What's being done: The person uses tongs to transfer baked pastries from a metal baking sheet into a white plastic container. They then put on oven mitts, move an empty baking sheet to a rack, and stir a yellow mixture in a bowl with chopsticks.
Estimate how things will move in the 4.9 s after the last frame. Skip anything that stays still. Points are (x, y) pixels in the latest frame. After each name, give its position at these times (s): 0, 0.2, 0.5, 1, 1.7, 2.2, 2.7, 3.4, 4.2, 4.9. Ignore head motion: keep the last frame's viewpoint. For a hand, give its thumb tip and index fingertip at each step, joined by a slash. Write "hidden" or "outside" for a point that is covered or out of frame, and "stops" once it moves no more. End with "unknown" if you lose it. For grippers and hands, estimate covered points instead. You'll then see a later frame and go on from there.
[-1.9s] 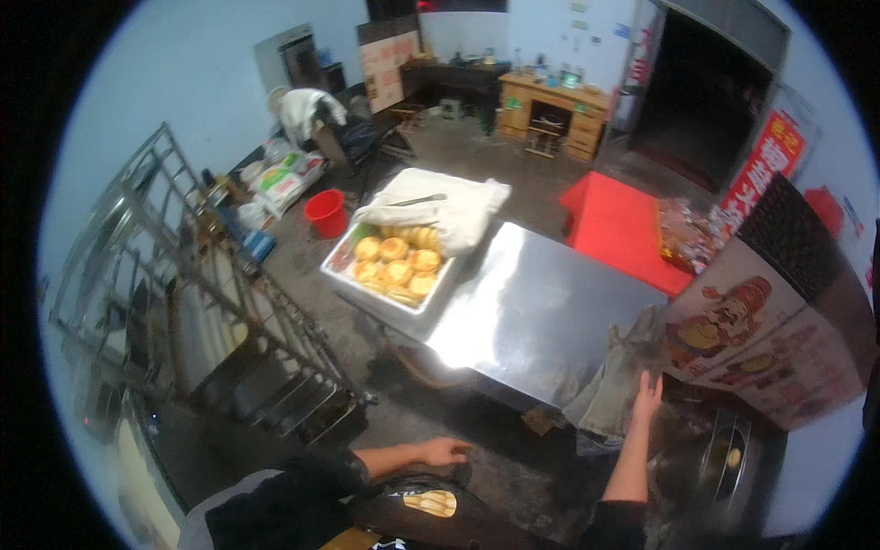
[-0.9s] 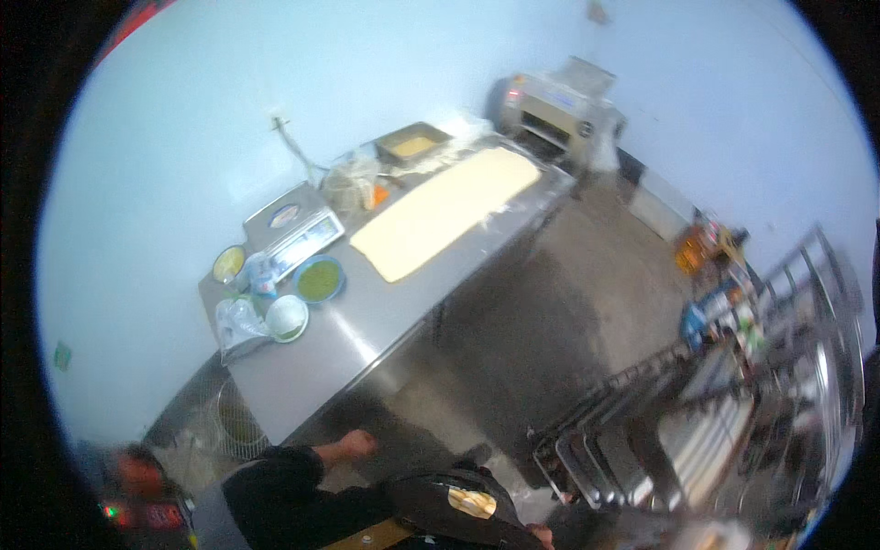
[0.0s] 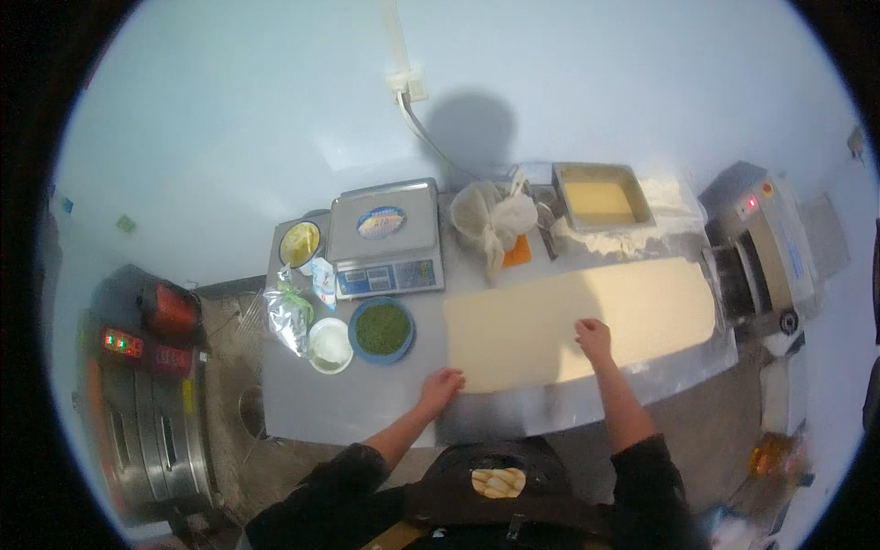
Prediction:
blue-rimmed enamel bowl of yellow mixture: (300, 243) (300, 243) (300, 243) (300, 243) (304, 255) (299, 237) (395, 314) (446, 444) (512, 524) outside
small white spoon: hidden hidden hidden hidden (298, 223) (298, 223) (298, 223) (434, 404) (475, 490) outside
left hand: (457, 375)/(461, 375) (480, 314)/(485, 314) (490, 255)/(483, 252) (400, 281)/(400, 281) (309, 272)/(313, 282) (300, 261)/(306, 271) (388, 349)/(398, 356) (443, 466)/(445, 469) (522, 529)/(529, 527) (676, 542)/(679, 532)
right hand: (577, 325)/(577, 326) (528, 265)/(538, 266) (507, 261)/(527, 249) (520, 255)/(530, 256) (551, 299)/(552, 297) (541, 320)/(544, 320) (490, 310)/(491, 307) (454, 430)/(452, 425) (518, 511)/(515, 509) outside

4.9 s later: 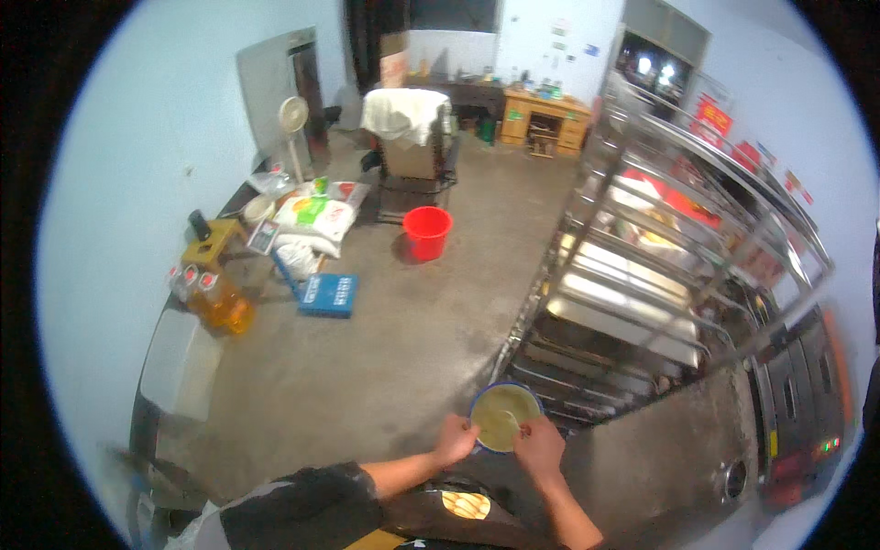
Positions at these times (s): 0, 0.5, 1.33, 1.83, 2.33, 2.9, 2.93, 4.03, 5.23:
blue-rimmed enamel bowl of yellow mixture: (505, 417) (408, 255) (489, 149) (506, 119) (491, 93) (453, 84) (450, 83) (423, 79) (423, 78)
small white spoon: (512, 421) (437, 273) (501, 183) (512, 144) (493, 109) (452, 87) (450, 86) hidden hidden
left hand: (479, 429)/(470, 440) (395, 287)/(389, 297) (478, 169)/(474, 176) (498, 135)/(499, 140) (485, 105)/(484, 109) (450, 95)/(452, 99) (448, 94)/(449, 98) (421, 89)/(420, 91) (422, 96)/(418, 97)
right hand: (522, 432)/(526, 428) (437, 264)/(437, 263) (502, 156)/(502, 157) (516, 123)/(516, 124) (497, 95)/(497, 96) (459, 81)/(458, 82) (457, 80)/(456, 81) (432, 74)/(432, 75) (481, 104)/(479, 105)

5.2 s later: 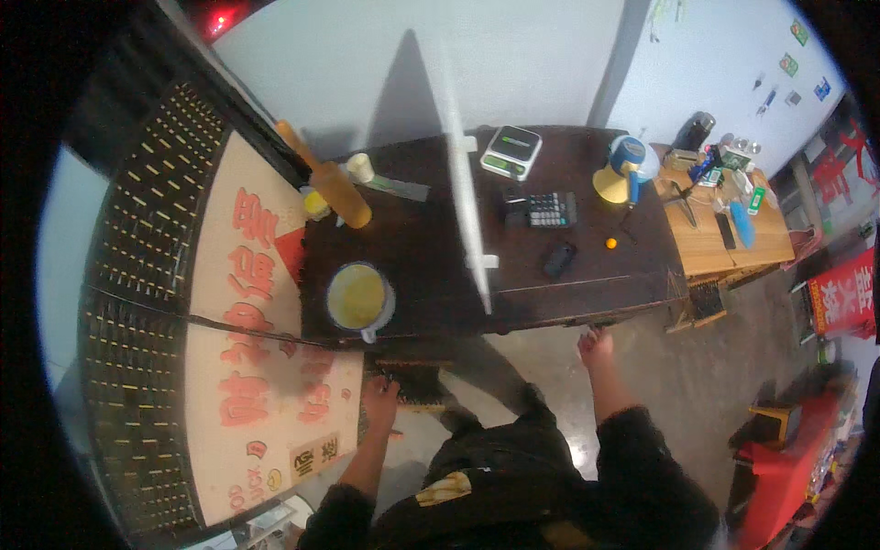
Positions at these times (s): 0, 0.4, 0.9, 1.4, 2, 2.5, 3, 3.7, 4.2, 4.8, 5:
dark wooden drawer: (564, 327) (610, 316) (615, 350) (620, 353) (620, 353) (620, 353) (620, 353) (620, 353) (620, 353) (624, 328) (628, 315)
pair of wooden chopsticks: hidden hidden (628, 381) (628, 381) (624, 379) (638, 323) (633, 338) (621, 407) hidden hidden hidden
left hand: (395, 384)/(384, 378) (458, 455)/(452, 452) (496, 485)/(492, 482) (515, 508)/(513, 506) (527, 453)/(523, 451) (525, 440)/(521, 440) (491, 462)/(488, 461) (455, 449)/(452, 447) (456, 441)/(458, 441) (410, 393)/(412, 393) (378, 344)/(380, 346)
right hand: (600, 328)/(593, 326) (633, 312)/(621, 303) (638, 381)/(620, 382) (637, 370)/(637, 366) (637, 373)/(634, 371) (638, 345)/(638, 343) (634, 344)/(634, 341) (641, 376)/(636, 379) (623, 347)/(630, 327) (624, 358)/(626, 348) (619, 322)/(622, 320)

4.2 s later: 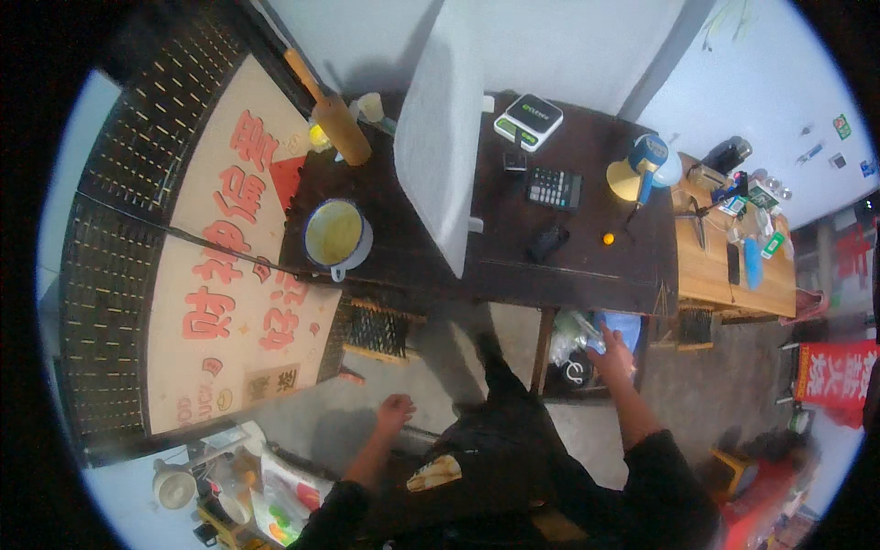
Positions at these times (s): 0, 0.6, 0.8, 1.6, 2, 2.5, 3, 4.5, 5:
blue-rimmed enamel bowl of yellow mixture: (337, 235) (337, 235) (338, 235) (397, 321) (486, 337) (573, 269) (601, 269) (570, 274) (554, 444)
dark wooden drawer: (591, 355) (603, 330) (610, 317) hidden hidden hidden hidden hidden hidden
pair of wooden chopsticks: hidden hidden hidden (557, 375) (574, 382) (603, 265) (567, 253) (602, 250) (595, 432)
left hand: (407, 399)/(408, 399) (370, 340)/(373, 341) (349, 285)/(351, 286) (408, 347)/(424, 356) (488, 364)/(502, 375) (567, 296)/(561, 312) (536, 241)/(552, 241) (568, 301)/(565, 315) (557, 461)/(551, 448)
right hand: (595, 349)/(607, 330) (596, 360)/(600, 350) (599, 322)/(603, 321) (550, 338)/(544, 355) (580, 395)/(585, 399) (614, 300)/(613, 319) (600, 278)/(595, 299) (595, 248)/(595, 249) (596, 435)/(592, 433)

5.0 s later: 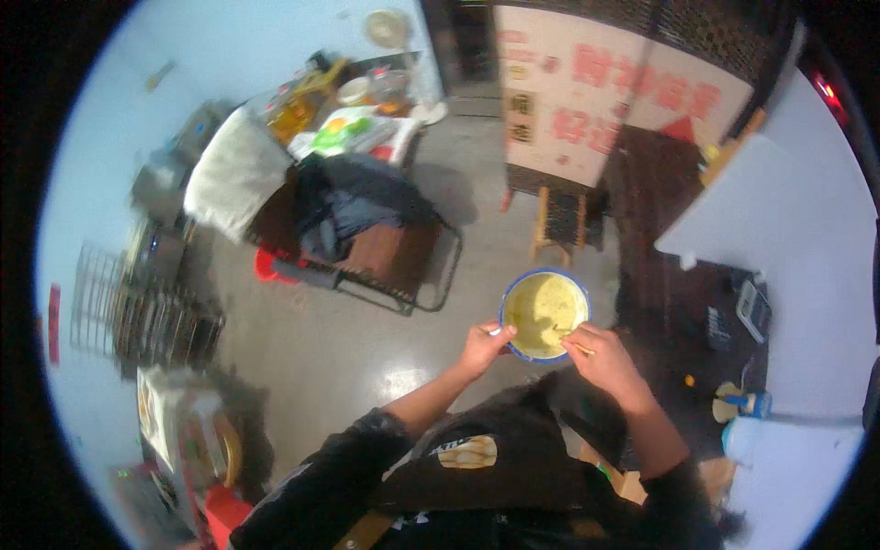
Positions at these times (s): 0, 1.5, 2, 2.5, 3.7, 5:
blue-rimmed enamel bowl of yellow mixture: (545, 315) (167, 252) (156, 228) (143, 232) (115, 331) (134, 435)
pair of wooden chopsticks: (573, 341) (123, 238) (125, 214) (118, 222) (105, 317) (108, 436)
left hand: (513, 328)/(518, 329) (172, 268)/(176, 268) (160, 240)/(162, 242) (148, 239)/(149, 240) (118, 329)/(119, 329) (136, 435)/(137, 436)
right hand: (568, 345)/(569, 342) (161, 239)/(162, 239) (154, 216)/(155, 217) (135, 226)/(136, 226) (108, 317)/(110, 319) (138, 415)/(139, 416)

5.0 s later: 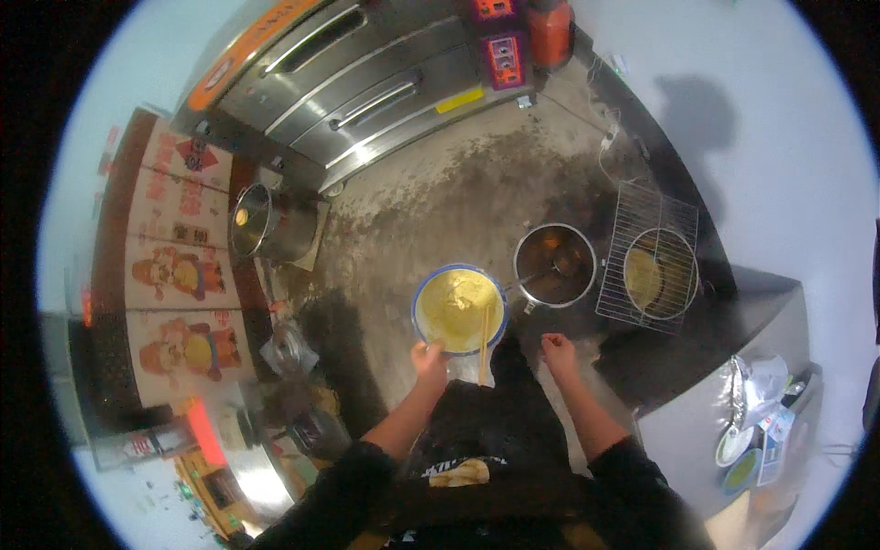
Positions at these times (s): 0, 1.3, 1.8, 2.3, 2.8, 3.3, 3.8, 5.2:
blue-rimmed enamel bowl of yellow mixture: (459, 309) (441, 262) (439, 265) (483, 256) (542, 246) (550, 243) (526, 239) (424, 342)
pair of wooden chopsticks: (484, 344) (484, 344) (484, 344) (484, 344) (484, 344) (484, 344) (484, 344) (434, 394)
long-handled metal ladle: (539, 275) (557, 291) (554, 288) (571, 286) (587, 273) (582, 263) (602, 282) (494, 353)
left hand: (440, 340)/(444, 332) (407, 272)/(414, 267) (407, 273)/(413, 273) (452, 259)/(455, 263) (515, 248)/(515, 253) (526, 244)/(526, 249) (497, 243)/(497, 246) (410, 371)/(415, 371)
right hand: (542, 338)/(542, 335) (509, 344)/(519, 354) (506, 341)/(500, 349) (495, 395)/(491, 400) (499, 430)/(509, 431) (502, 426)/(512, 428) (526, 423)/(512, 418) (455, 415)/(443, 393)

